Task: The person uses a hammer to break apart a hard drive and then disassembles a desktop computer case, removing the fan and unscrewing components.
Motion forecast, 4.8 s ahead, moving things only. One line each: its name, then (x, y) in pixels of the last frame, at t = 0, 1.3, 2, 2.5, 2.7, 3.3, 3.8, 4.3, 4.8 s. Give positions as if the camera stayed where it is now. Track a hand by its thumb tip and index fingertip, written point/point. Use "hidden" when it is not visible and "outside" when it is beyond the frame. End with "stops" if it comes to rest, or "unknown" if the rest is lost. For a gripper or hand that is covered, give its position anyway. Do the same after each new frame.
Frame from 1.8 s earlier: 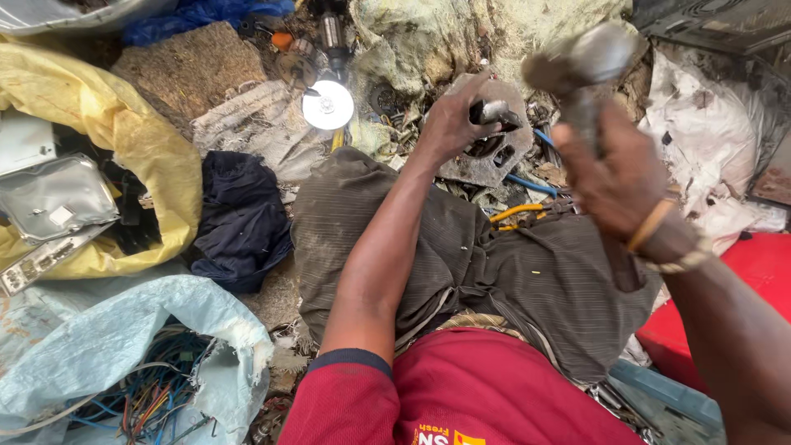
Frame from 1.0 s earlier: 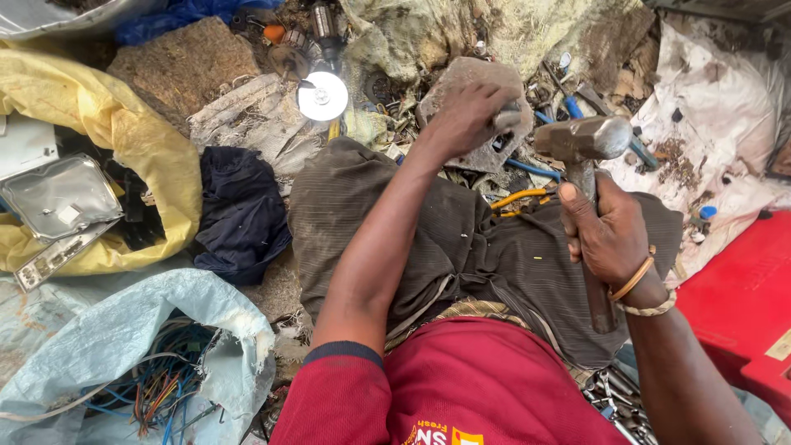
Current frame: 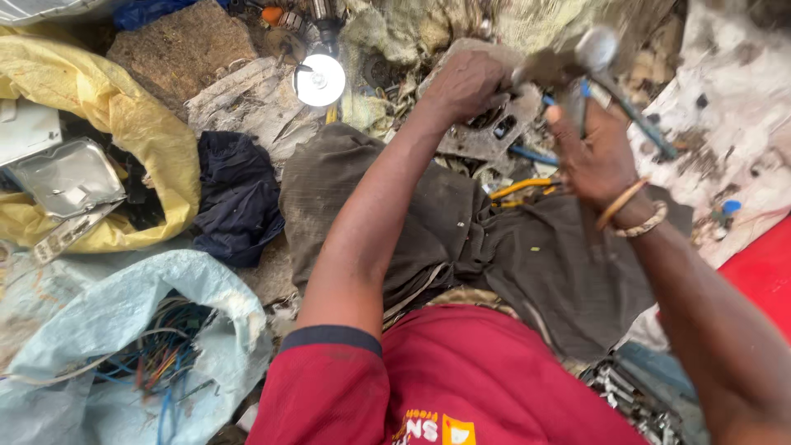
steel-handled hammer: (575, 111) (633, 91) (523, 208) (583, 229) stops
flat steel chisel: (509, 82) (506, 86) (476, 57) (503, 91) (514, 105) (494, 164) (523, 175) (547, 181) (519, 178)
black hard drive casing: (484, 111) (489, 106) (484, 95) (473, 103) (486, 91) (457, 72) (418, 64) stops
hard drive actuator arm: hidden hidden hidden hidden hidden (464, 141) (480, 136) (456, 158) (431, 140)
silver magnet bracket: hidden hidden hidden hidden hidden hidden hidden (515, 129) (477, 134)
left hand: (505, 94)/(496, 86) (495, 101)/(501, 69) (495, 65)/(486, 40) (470, 82)/(490, 62) (462, 78)/(483, 56) (437, 62)/(435, 33) (501, 153)/(476, 110) (465, 166)/(468, 139) (426, 144)/(444, 123)
right hand: (561, 98)/(559, 121) (606, 103)/(592, 130) (516, 180)/(505, 200) (471, 81)/(480, 69) (505, 111)/(522, 106) (509, 196)/(504, 175) (542, 198)/(540, 184) (561, 200)/(563, 187) (555, 202)/(547, 195)

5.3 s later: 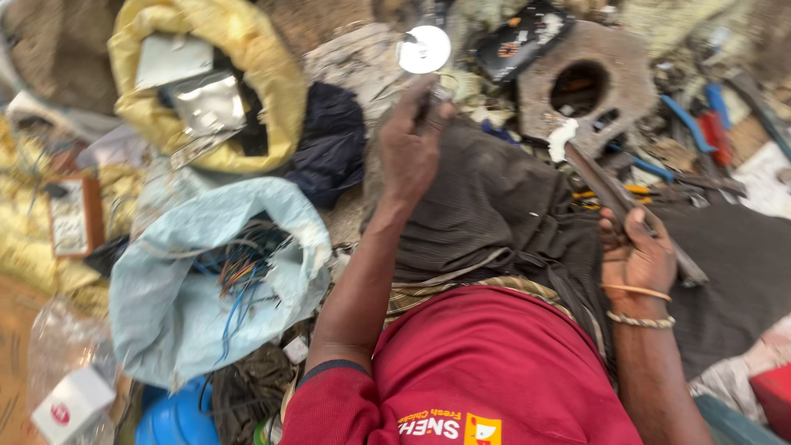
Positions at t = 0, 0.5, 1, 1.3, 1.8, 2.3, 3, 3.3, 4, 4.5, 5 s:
flat steel chisel: (606, 188) (589, 174) (582, 196) (561, 198) (578, 190) (584, 185) (551, 209) (551, 209) (551, 209) (543, 194) (550, 192)
black hard drive casing: (523, 41) (523, 41) (523, 41) (523, 41) (523, 41) (523, 41) (523, 41) (523, 41) (519, 41) (531, 42) (576, 79)
silver magnet bracket: (562, 138) (538, 126) (545, 128) (552, 145) (576, 120) (546, 112) (563, 154) (571, 159) hidden hidden hidden
left hand: (444, 113)/(433, 85) (302, 112)/(272, 95) (553, 129)/(540, 126) (573, 150)/(559, 146) (590, 127)/(589, 109) (525, 80)/(556, 101) (563, 149)/(565, 146) (563, 159)/(563, 148) (505, 71)/(475, 72) (514, 67)/(493, 53) (548, 78)/(550, 46)
right hand: (638, 212)/(635, 205) (625, 193)/(624, 186) (586, 226)/(598, 209) (548, 217)/(548, 216) (562, 207)/(585, 182) (567, 209)/(553, 204) (572, 190)/(575, 178) (590, 157)/(586, 147) (637, 138)/(621, 141) (548, 224)/(556, 215) (556, 227)/(567, 209)

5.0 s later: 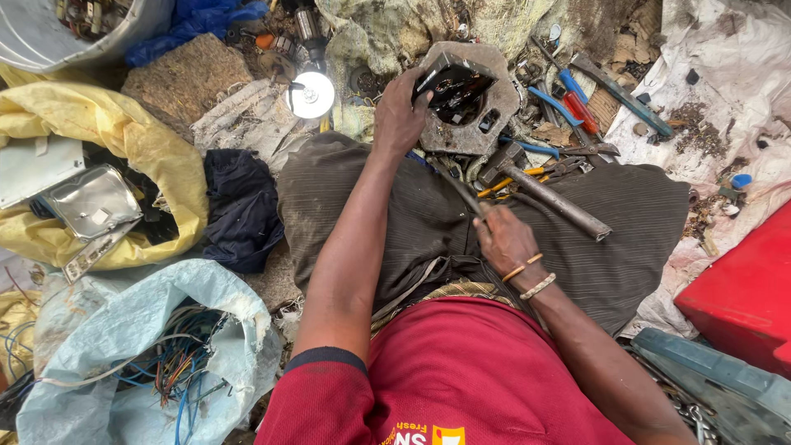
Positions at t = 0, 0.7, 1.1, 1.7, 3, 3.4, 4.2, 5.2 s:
steel-handled hammer: (544, 194) (544, 194) (544, 194) (544, 194) (536, 94) (605, 61) (626, 67) (652, 50)
flat steel chisel: (463, 194) (471, 78) (464, 77) (465, 74) (477, 71) stops
black hard drive casing: (454, 90) (449, 73) (447, 74) (465, 90) (470, 100) stops
left hand: (430, 94)/(422, 67) (427, 74)/(418, 42) (430, 78)/(421, 48) (484, 96)/(479, 77) (487, 90)/(481, 76) (486, 88)/(479, 81) (488, 90)/(477, 77) (486, 93)/(479, 70)
right hand: (479, 223)/(484, 204) (511, 76)/(493, 65) (496, 68)/(482, 58) (489, 70)/(472, 61) (528, 82)/(529, 76) (587, 46)/(574, 36) (583, 72)/(585, 69) (621, 40)/(604, 60)

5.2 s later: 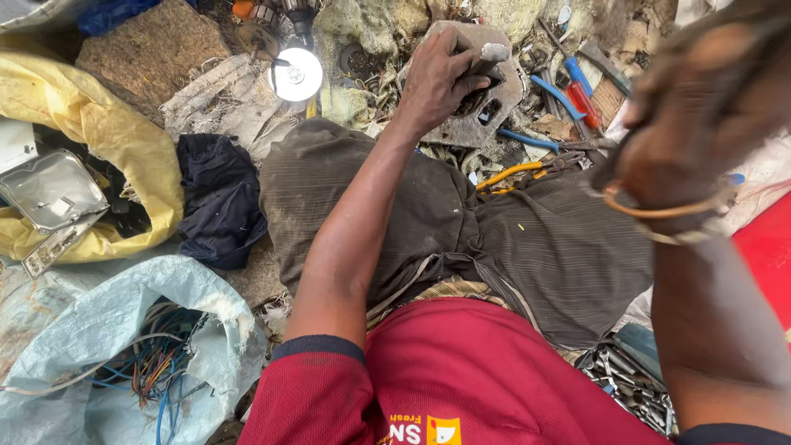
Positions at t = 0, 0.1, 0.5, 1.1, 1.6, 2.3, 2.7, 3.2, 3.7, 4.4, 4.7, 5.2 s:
steel-handled hammer: (692, 68) (569, 79) (554, 77) (595, 52) (676, 59) (518, 86) (682, 33) (573, 64) (527, 84) (612, 124) (637, 108) (495, 191)
flat steel chisel: (487, 58) (486, 59) (486, 63) (479, 58) (479, 68) (475, 77) (479, 73) (479, 71) (478, 65) (480, 74) (462, 54) (461, 62)
black hard drive casing: (472, 89) (471, 90) (472, 92) (472, 89) (469, 95) (465, 87) (461, 80) (461, 79) (462, 76) (469, 74) (472, 72) (466, 76)
left hand: (489, 84)/(483, 58) (489, 84)/(482, 59) (485, 85)/(476, 65) (483, 83)/(475, 58) (482, 87)/(474, 67) (479, 90)/(467, 27) (481, 92)/(464, 33) (477, 87)/(467, 29) (480, 90)/(465, 32) (480, 88)/(481, 60) (469, 76)/(464, 49) (470, 77)/(464, 38)
right hand: (660, 55)/(632, 71) (563, 69)/(565, 70) (559, 62)/(569, 59) (572, 55)/(580, 54) (607, 51)/(606, 54) (507, 63)/(532, 52) (561, 60)/(576, 71) (536, 69)/(553, 52) (511, 65)/(534, 79) (589, 134)/(595, 149) (610, 128)/(597, 138) (482, 147)/(503, 122)

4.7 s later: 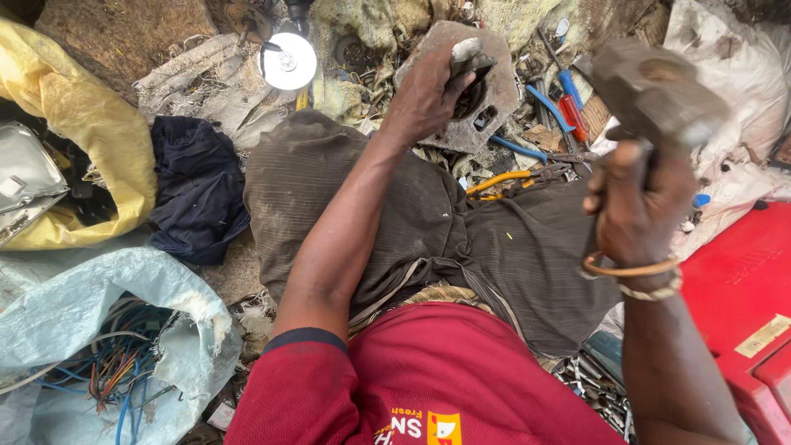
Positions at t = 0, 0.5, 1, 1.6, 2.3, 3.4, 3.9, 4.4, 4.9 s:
steel-handled hammer: (645, 133) (489, 199) (485, 198) (485, 198) (485, 198) (485, 198) (491, 203) (552, 137) (500, 206)
flat steel chisel: (463, 57) (463, 65) (508, 78) (494, 84) (513, 102) (501, 69) (485, 65) (484, 65) (441, 55)
black hard drive casing: (472, 77) (468, 80) (467, 82) (467, 81) (468, 80) (474, 91) (472, 97) (472, 93) (447, 82)
left hand: (469, 80)/(467, 52) (471, 82)/(468, 42) (451, 77)/(467, 40) (450, 79)/(471, 47) (439, 77)/(466, 49) (482, 88)/(484, 71) (484, 83)/(489, 57) (479, 82)/(476, 61) (447, 46)/(436, 48)
right hand: (616, 150)/(599, 157) (479, 153)/(500, 130) (507, 73)/(517, 56) (500, 84)/(511, 72) (543, 103)/(554, 98) (491, 82)/(511, 65) (477, 180)/(475, 184) (543, 133)/(545, 113) (498, 194)/(489, 190)

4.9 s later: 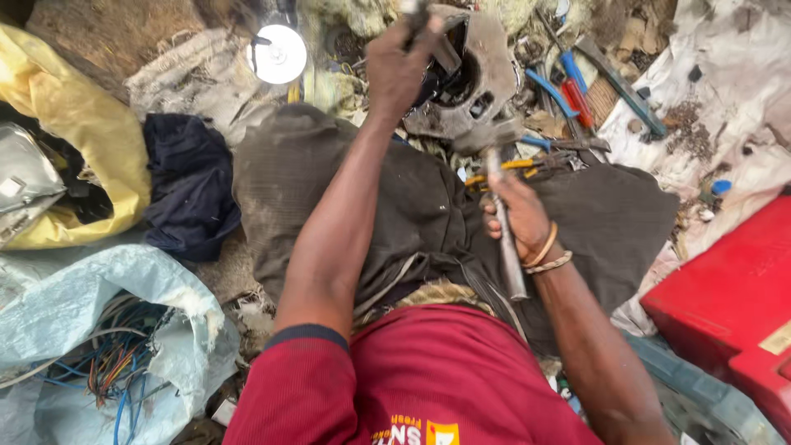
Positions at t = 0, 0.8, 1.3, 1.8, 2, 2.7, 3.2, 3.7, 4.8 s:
steel-handled hammer: (498, 195) (469, 216) stops
flat steel chisel: (433, 40) (311, 67) (321, 43) (336, 46) (336, 46) (361, 46) (529, 121) stops
black hard drive casing: (439, 68) (402, 62) (402, 62) (402, 62) (402, 62) (402, 62) (404, 61) (453, 76) (457, 146)
left hand: (437, 29)/(427, 34) (289, 34)/(308, 42) (301, 16)/(323, 31) (307, 12)/(332, 31) (305, 13)/(329, 33) (341, 13)/(362, 27) (373, 46)/(338, 37) (416, 100)/(409, 77) (390, 117)/(435, 111)
right hand: (496, 184)/(488, 180) (469, 100)/(458, 97) (456, 94)/(464, 99) (517, 102)/(509, 109) (518, 104)/(509, 105) (493, 72)/(500, 52) (514, 135)/(512, 132) (492, 142)/(499, 123) (510, 160)/(499, 152)

